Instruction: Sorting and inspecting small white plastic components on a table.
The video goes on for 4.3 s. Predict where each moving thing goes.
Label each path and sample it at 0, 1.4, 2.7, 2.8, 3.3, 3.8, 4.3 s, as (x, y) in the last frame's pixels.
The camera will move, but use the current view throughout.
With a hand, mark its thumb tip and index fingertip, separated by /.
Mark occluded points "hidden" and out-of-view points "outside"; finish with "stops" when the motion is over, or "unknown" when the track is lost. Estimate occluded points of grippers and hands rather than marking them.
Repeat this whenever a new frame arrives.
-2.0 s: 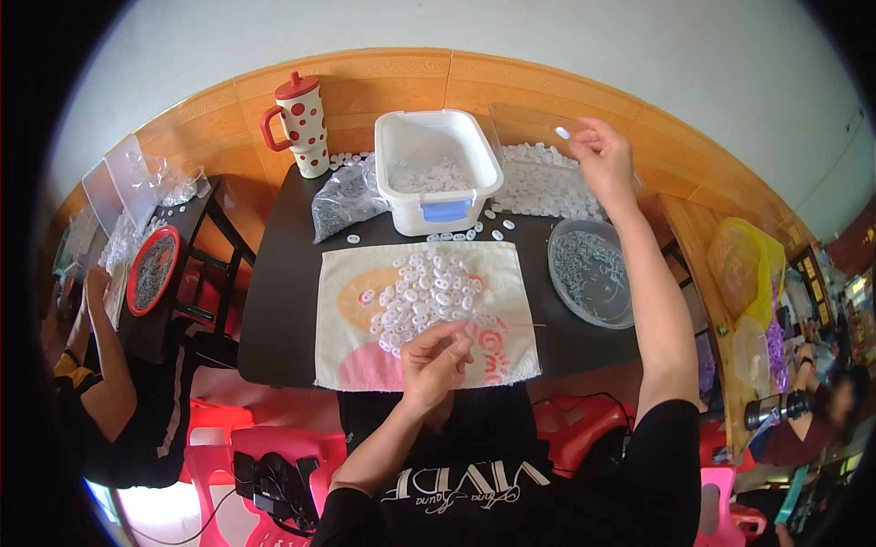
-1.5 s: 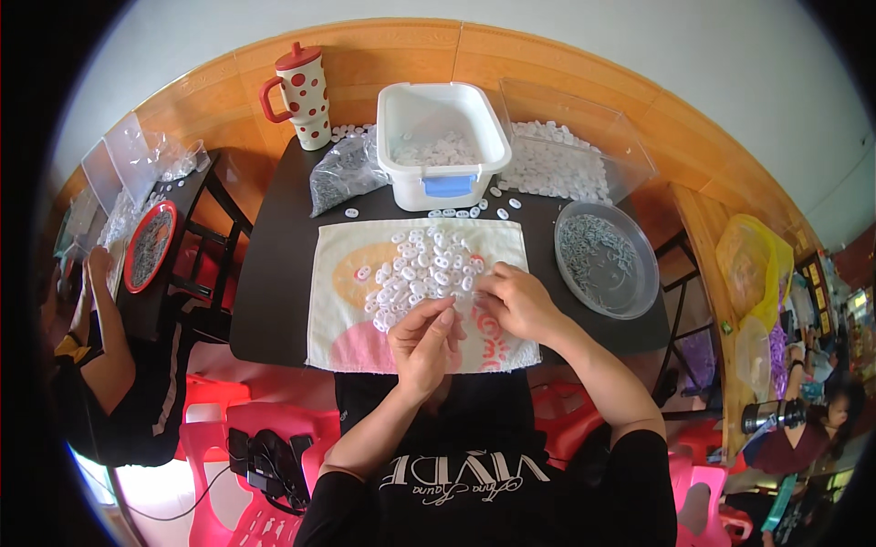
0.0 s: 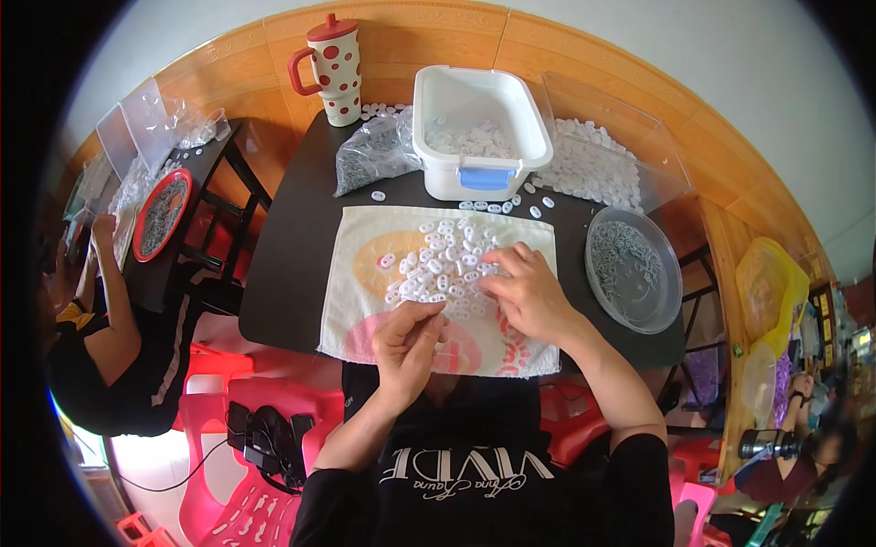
left hand: (437, 320)/(443, 306) (477, 328)/(487, 314) (479, 332)/(484, 325) (479, 332)/(483, 324) (484, 337)/(489, 331) (485, 337)/(489, 331) (474, 327)/(480, 309)
right hand: (502, 294)/(490, 287) (514, 322)/(510, 319) (501, 324)/(495, 308) (513, 315)/(509, 296) (502, 321)/(495, 314) (504, 321)/(498, 314) (535, 326)/(532, 315)

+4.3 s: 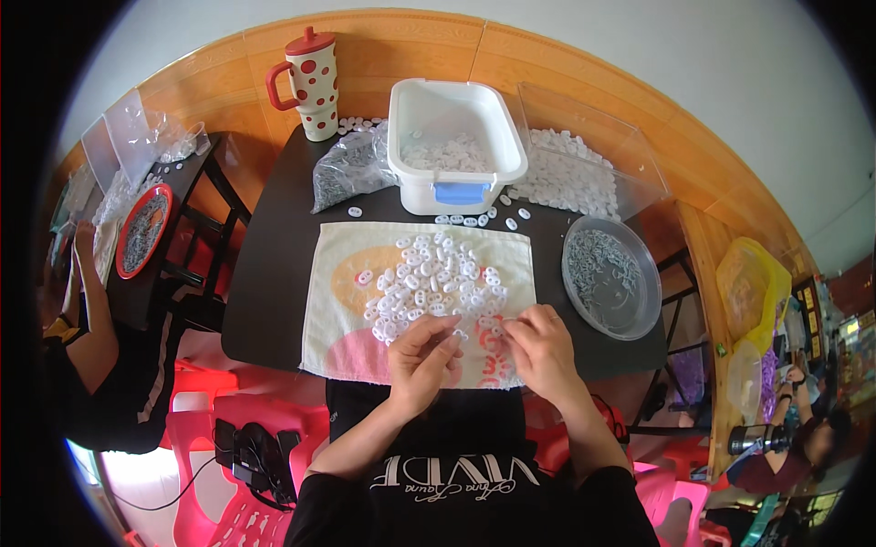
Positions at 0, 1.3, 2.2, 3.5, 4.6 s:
right hand: (513, 337)/(510, 327) (477, 327)/(474, 324) (474, 329)/(473, 328) (478, 331)/(473, 329) (468, 355)/(471, 332)

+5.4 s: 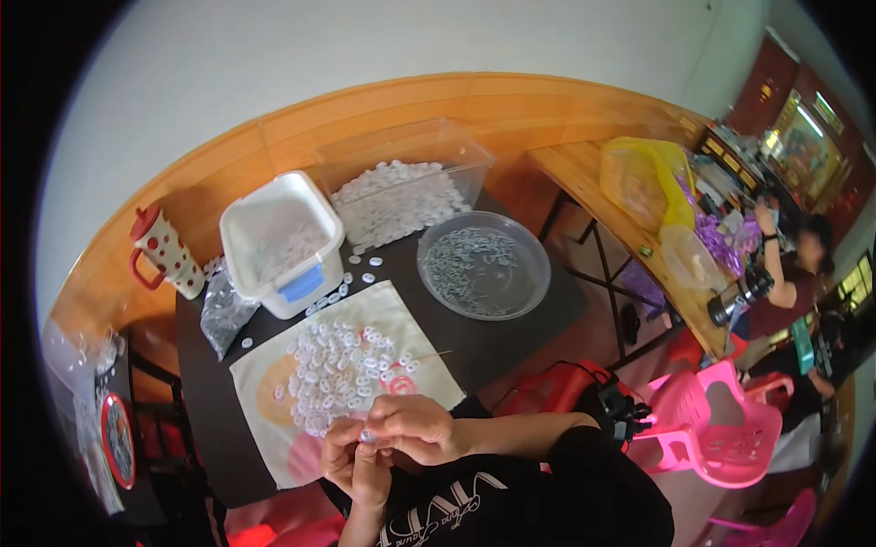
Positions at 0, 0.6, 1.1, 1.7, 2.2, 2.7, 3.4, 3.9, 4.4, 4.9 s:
white oval plastic shell: (367, 436) (397, 288) hidden hidden hidden hidden hidden hidden hidden hidden
white oval plastic shell: hidden hidden hidden hidden hidden (381, 383) (386, 407) (369, 410) (374, 400) (376, 395)
left hand: (371, 442)/(361, 428) (366, 435)/(346, 408) (364, 419)/(353, 401) (390, 412)/(386, 397) (389, 411)/(386, 398) (383, 397)/(380, 385) (379, 409)/(381, 414) (374, 405)/(365, 405) (375, 405)/(373, 390) (376, 404)/(372, 391)
right hand: (376, 441)/(372, 431) (410, 296)/(401, 284) (403, 313)/(395, 306) (375, 346)/(365, 346) (377, 357)/(366, 352) (386, 379)/(382, 376) (493, 266)/(489, 264) (505, 273)/(497, 271) (486, 276)/(476, 273) (388, 377)/(383, 377)

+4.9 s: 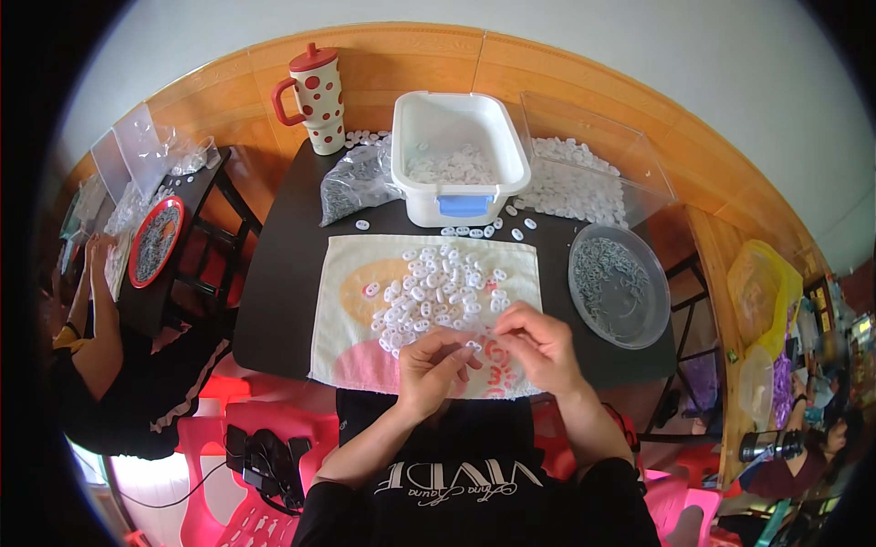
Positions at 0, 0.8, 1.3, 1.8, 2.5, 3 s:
right hand: (501, 337)/(500, 335) (485, 343)/(485, 344) (503, 330)/(500, 328) (535, 346)/(532, 336) (523, 340)/(520, 334) (491, 323)/(491, 320)

